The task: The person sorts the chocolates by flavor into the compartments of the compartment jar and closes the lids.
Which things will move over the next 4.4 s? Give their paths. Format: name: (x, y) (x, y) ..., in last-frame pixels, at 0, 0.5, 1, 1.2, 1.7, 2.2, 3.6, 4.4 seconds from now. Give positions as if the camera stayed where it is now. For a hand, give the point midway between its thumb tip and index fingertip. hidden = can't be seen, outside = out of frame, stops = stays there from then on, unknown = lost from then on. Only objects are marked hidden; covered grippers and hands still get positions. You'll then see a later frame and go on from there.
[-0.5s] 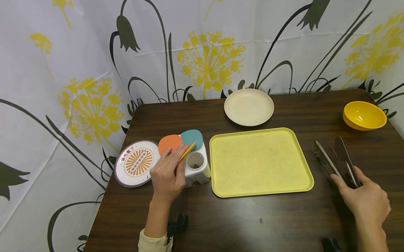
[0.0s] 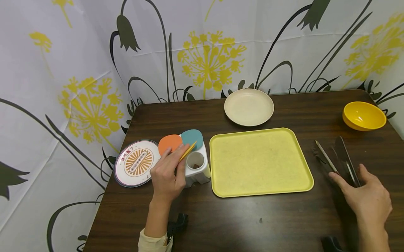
metal tongs: (344, 171) (349, 180) stops
yellow jar lid: (189, 150) (189, 151) (189, 151) (190, 152) (189, 155) (194, 160) stops
left hand: (179, 151) (179, 152) (180, 152) (180, 152) (181, 153) (186, 158) stops
right hand: (338, 167) (285, 152) (211, 159) (198, 158) (189, 158) (191, 161) (190, 169) (191, 170)

